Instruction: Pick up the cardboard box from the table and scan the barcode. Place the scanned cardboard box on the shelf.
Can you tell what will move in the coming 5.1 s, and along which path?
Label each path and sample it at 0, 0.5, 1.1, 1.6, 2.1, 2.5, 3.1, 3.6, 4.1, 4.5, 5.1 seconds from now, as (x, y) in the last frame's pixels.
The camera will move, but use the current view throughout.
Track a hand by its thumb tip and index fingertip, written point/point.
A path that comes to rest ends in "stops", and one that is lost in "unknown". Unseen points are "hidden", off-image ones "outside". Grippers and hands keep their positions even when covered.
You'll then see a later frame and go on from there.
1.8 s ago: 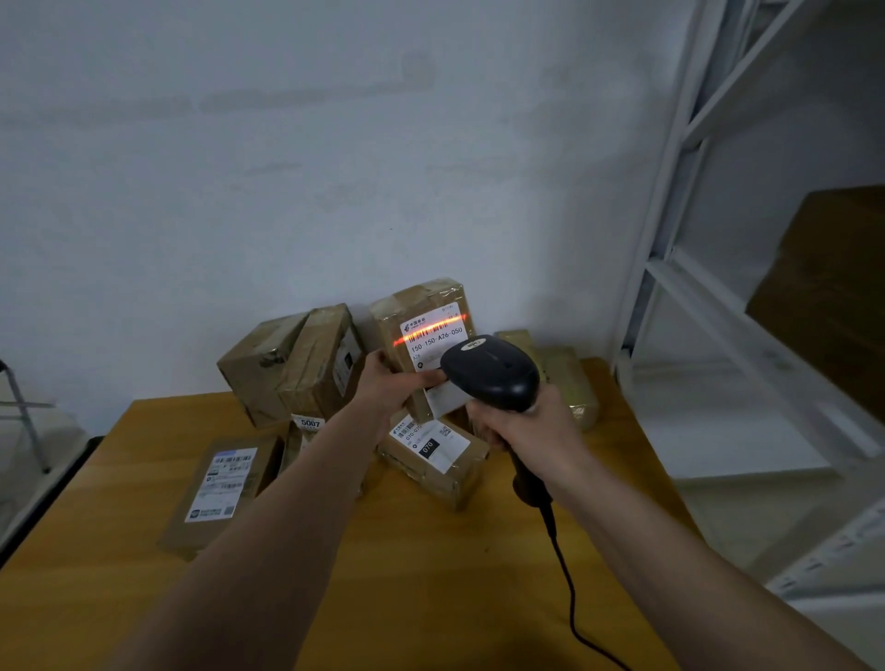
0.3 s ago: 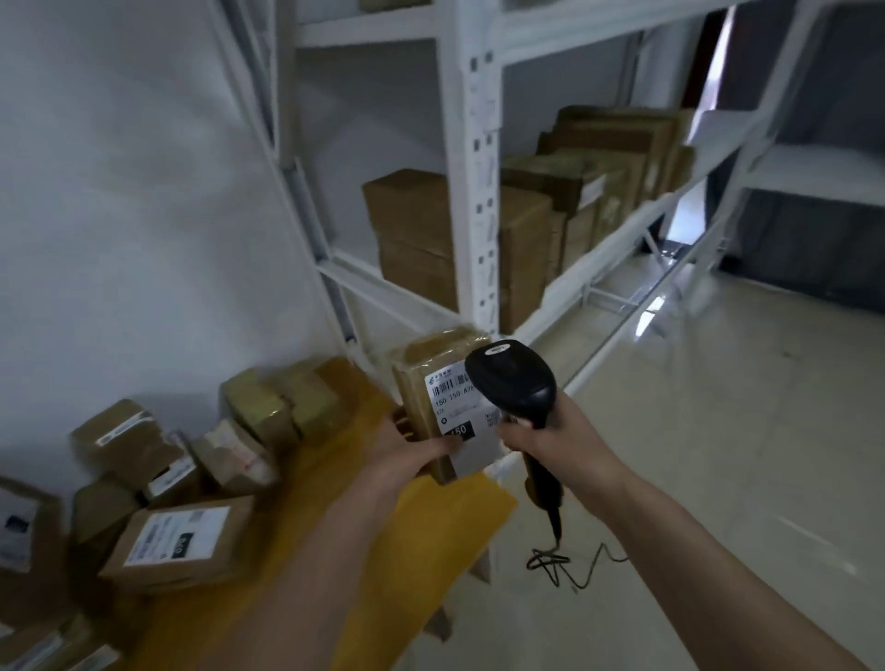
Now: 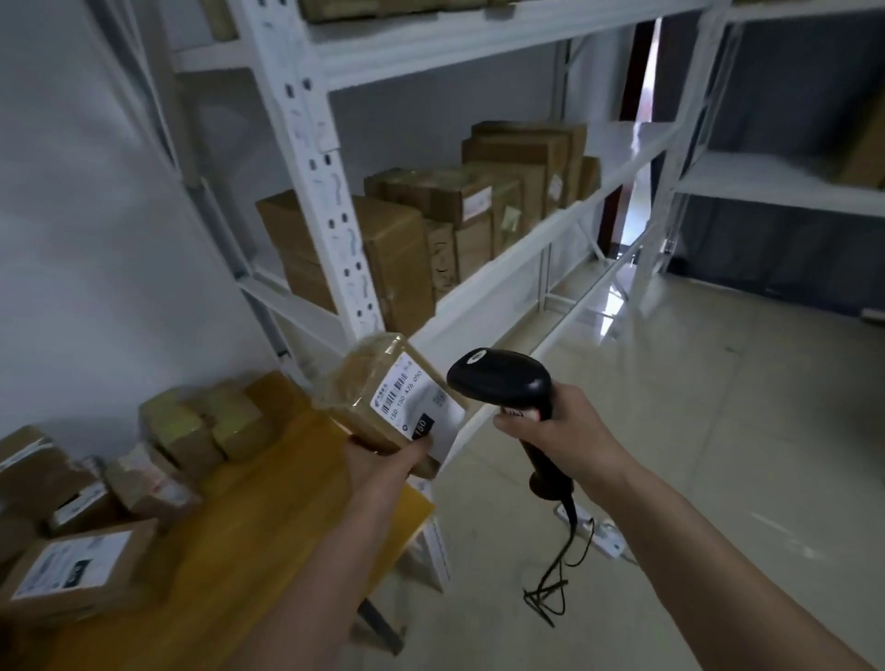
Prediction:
black corded barcode scanner: (514, 392) (667, 367) (702, 224) (706, 46) outside outside outside outside outside (583, 81) (484, 267)
small taped cardboard box with 150 label: (394, 401) (538, 356) (602, 234) (617, 80) outside outside outside outside outside outside hidden
left hand: (442, 441)/(398, 432) (570, 401)/(507, 375) (614, 261)/(568, 243) (612, 94)/(563, 79) outside outside outside outside outside (542, 106)/(545, 107) (448, 360)/(459, 365)
right hand: (493, 417)/(494, 399) (653, 397)/(669, 390) (682, 243)/(684, 228) (688, 74)/(682, 64) outside outside outside outside outside (582, 93)/(577, 90) (492, 294)/(470, 288)

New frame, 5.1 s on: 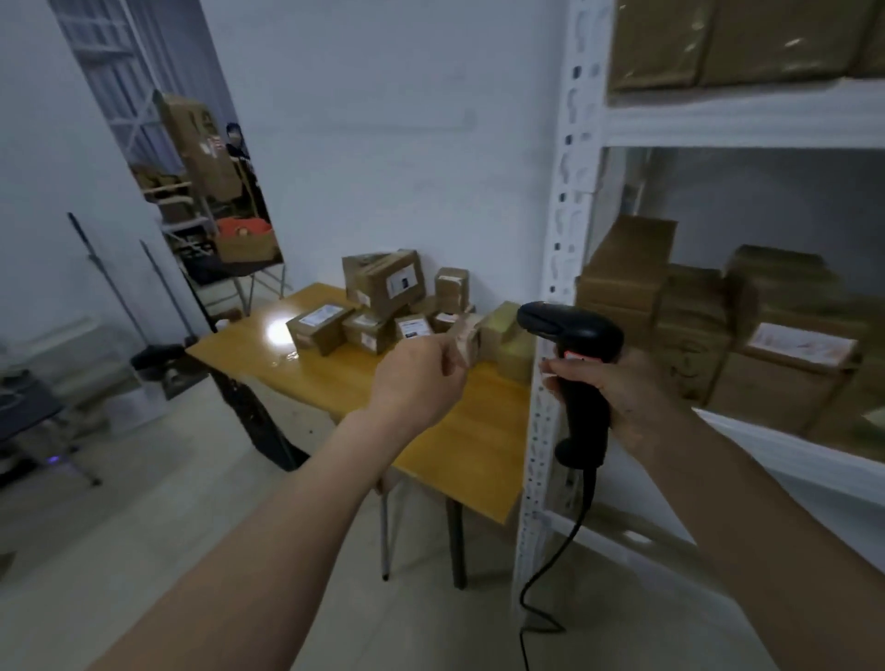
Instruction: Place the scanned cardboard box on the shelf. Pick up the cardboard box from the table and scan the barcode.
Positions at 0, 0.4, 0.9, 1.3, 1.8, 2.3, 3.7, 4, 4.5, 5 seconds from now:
black corded barcode scanner: (577, 353) (453, 356) (417, 311) (415, 281) (413, 280) (434, 312) (414, 342) (413, 337) (416, 331) (427, 331)
medium cardboard box with 070 label: (413, 329) (413, 329) (413, 329) (413, 329) (413, 329) (416, 338) (405, 335) (406, 336) (405, 343) (409, 354)
left hand: (455, 361)/(458, 371) (344, 387)/(350, 391) (351, 342)/(348, 342) (356, 334)/(361, 328) (380, 325)/(379, 308) (404, 330)/(398, 315) (398, 341)/(403, 310) (399, 340)/(404, 310) (400, 347)/(422, 306) (400, 345)/(435, 324)
right hand: (544, 370)/(549, 355) (424, 370)/(435, 357) (398, 320)/(404, 314) (398, 286)/(406, 286) (402, 285)/(409, 284) (419, 313)/(434, 316) (403, 350)/(405, 353) (403, 345)/(404, 344) (404, 338)/(410, 332) (415, 336)/(420, 336)

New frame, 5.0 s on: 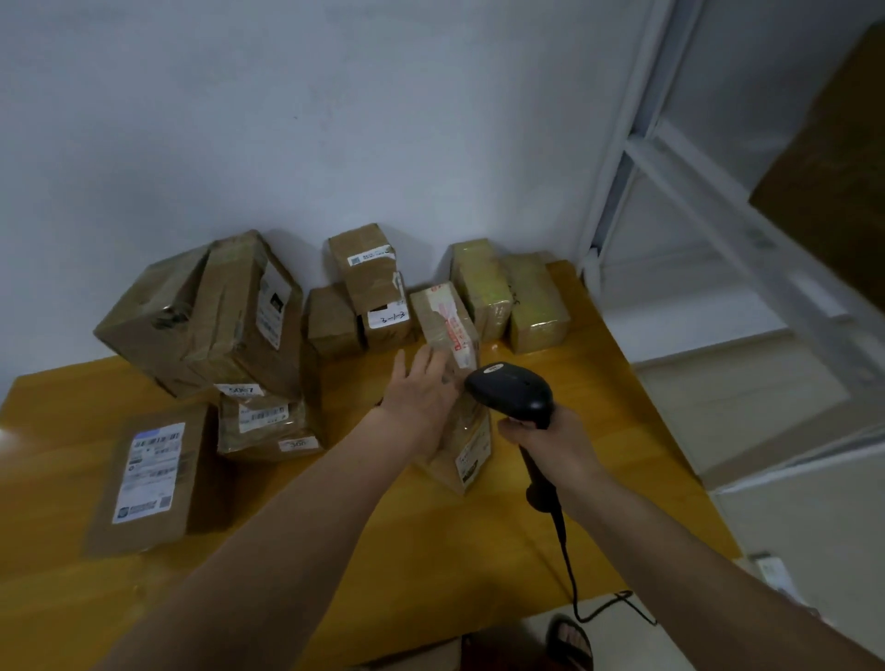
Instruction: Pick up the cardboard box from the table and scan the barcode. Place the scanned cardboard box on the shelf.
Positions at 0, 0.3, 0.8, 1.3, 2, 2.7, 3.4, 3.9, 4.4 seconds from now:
black corded barcode scanner: (514, 403) (580, 414) outside outside hidden hidden hidden hidden hidden
medium cardboard box with 070 label: (456, 440) (488, 471) (729, 607) outside outside hidden hidden hidden hidden
left hand: (437, 441)/(462, 362) (509, 479)/(489, 396) (773, 667)/(726, 490) outside unknown
right hand: (503, 426)/(504, 419) (556, 435)/(562, 433) outside outside unknown

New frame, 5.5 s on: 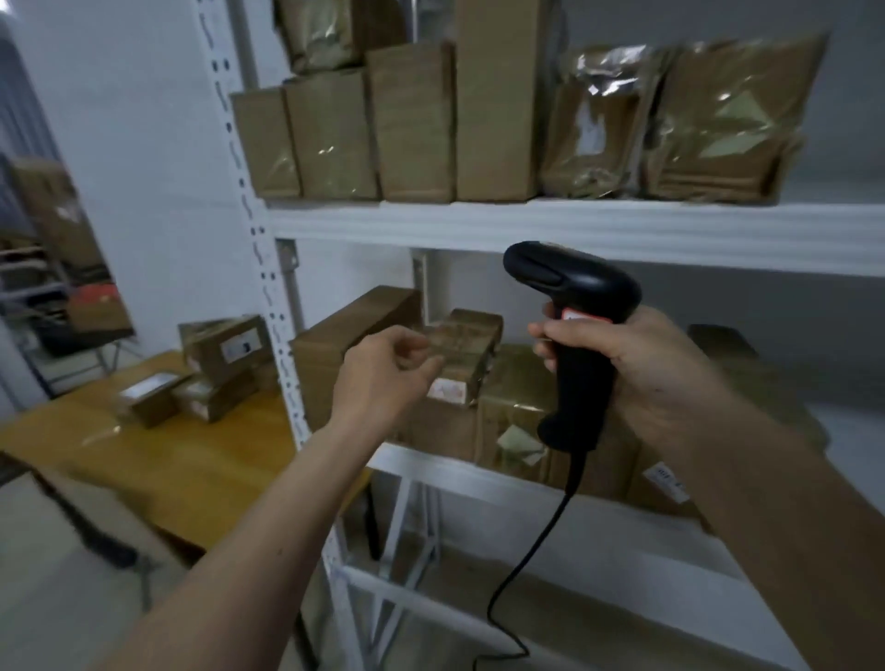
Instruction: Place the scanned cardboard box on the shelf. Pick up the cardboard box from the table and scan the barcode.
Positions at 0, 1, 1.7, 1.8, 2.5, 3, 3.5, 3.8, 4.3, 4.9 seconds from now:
black corded barcode scanner: (577, 310) (158, 449) (160, 375) (168, 363) (198, 339) (202, 344) (213, 354) (207, 361) (205, 354) (204, 352)
large cardboard box with 5007 sticker: (228, 347) (228, 347) (228, 347) (228, 347) (224, 349) (247, 355) (256, 386) (247, 394) (262, 359) (270, 347)
left hand: (440, 354)/(432, 344) (44, 509)/(52, 500) (103, 407)/(105, 403) (117, 390)/(120, 385) (175, 356)/(175, 345) (210, 341)/(202, 337) (191, 360)/(197, 369) (165, 373)/(194, 380) (181, 371)/(205, 359) (192, 364)/(210, 347)
right hand: (541, 332)/(541, 313) (134, 461)/(141, 458) (136, 385)/(148, 381) (143, 373)/(158, 369) (180, 344)/(193, 345) (190, 350)/(197, 344) (199, 357)/(213, 356) (193, 361)/(207, 361) (191, 360)/(202, 356) (190, 359)/(199, 353)

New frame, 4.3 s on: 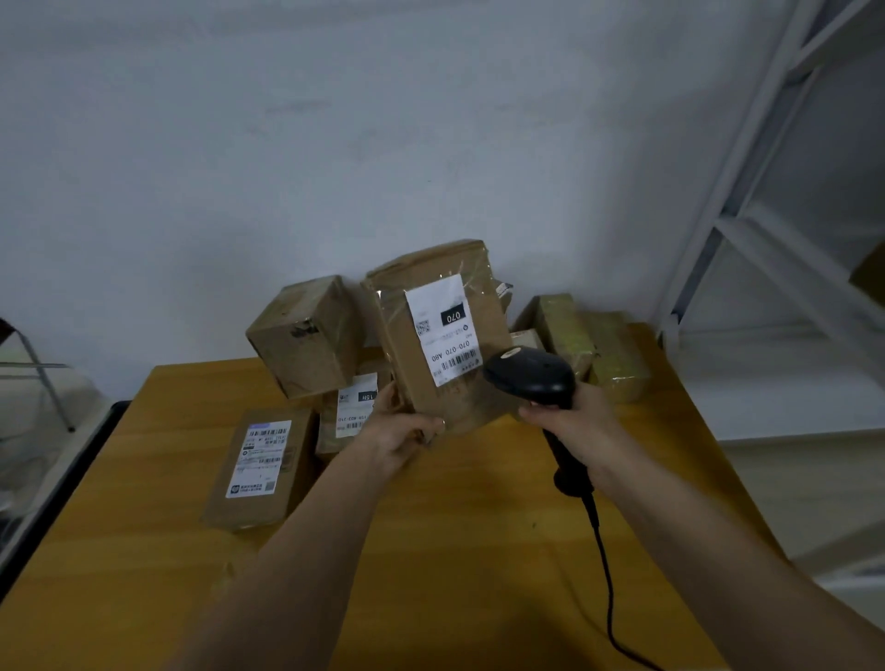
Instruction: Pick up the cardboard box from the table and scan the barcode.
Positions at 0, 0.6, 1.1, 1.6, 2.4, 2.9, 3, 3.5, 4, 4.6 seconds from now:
black corded barcode scanner: (538, 387) (549, 387) (608, 398) (792, 477) outside hidden hidden hidden hidden hidden
large cardboard box with 5007 sticker: (442, 336) (440, 311) (467, 326) (591, 436) outside outside outside outside hidden hidden
left hand: (454, 431)/(421, 381) (449, 406)/(410, 355) (496, 429)/(443, 378) (591, 478)/(540, 425) outside outside unknown
right hand: (517, 410)/(517, 390) (530, 412)/(525, 390) (581, 418)/(581, 401) (752, 494)/(752, 486) outside unknown

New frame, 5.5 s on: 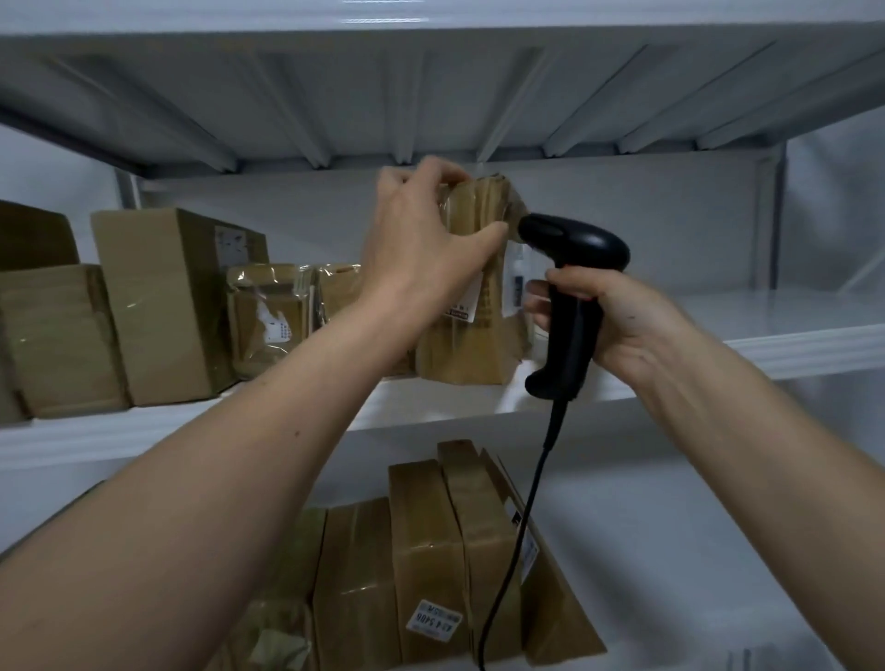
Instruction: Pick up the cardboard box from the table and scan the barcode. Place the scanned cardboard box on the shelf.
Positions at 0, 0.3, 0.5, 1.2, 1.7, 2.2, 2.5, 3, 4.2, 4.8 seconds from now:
black corded barcode scanner: (574, 270) (572, 293) (564, 303) (551, 351) (375, 607) outside outside outside outside outside
large cardboard box with 5007 sticker: (473, 284) (461, 288) (456, 286) (448, 285) (444, 338) hidden hidden hidden hidden hidden
left hand: (503, 218)/(466, 167) (503, 226)/(457, 184) (500, 231)/(447, 192) (467, 291)/(430, 218) (286, 667)/(282, 643) outside outside outside outside outside
right hand: (543, 280)/(540, 280) (540, 301)/(538, 297) (534, 312)/(531, 308) (524, 364)/(517, 353) (342, 648)/(340, 617) outside outside outside outside outside

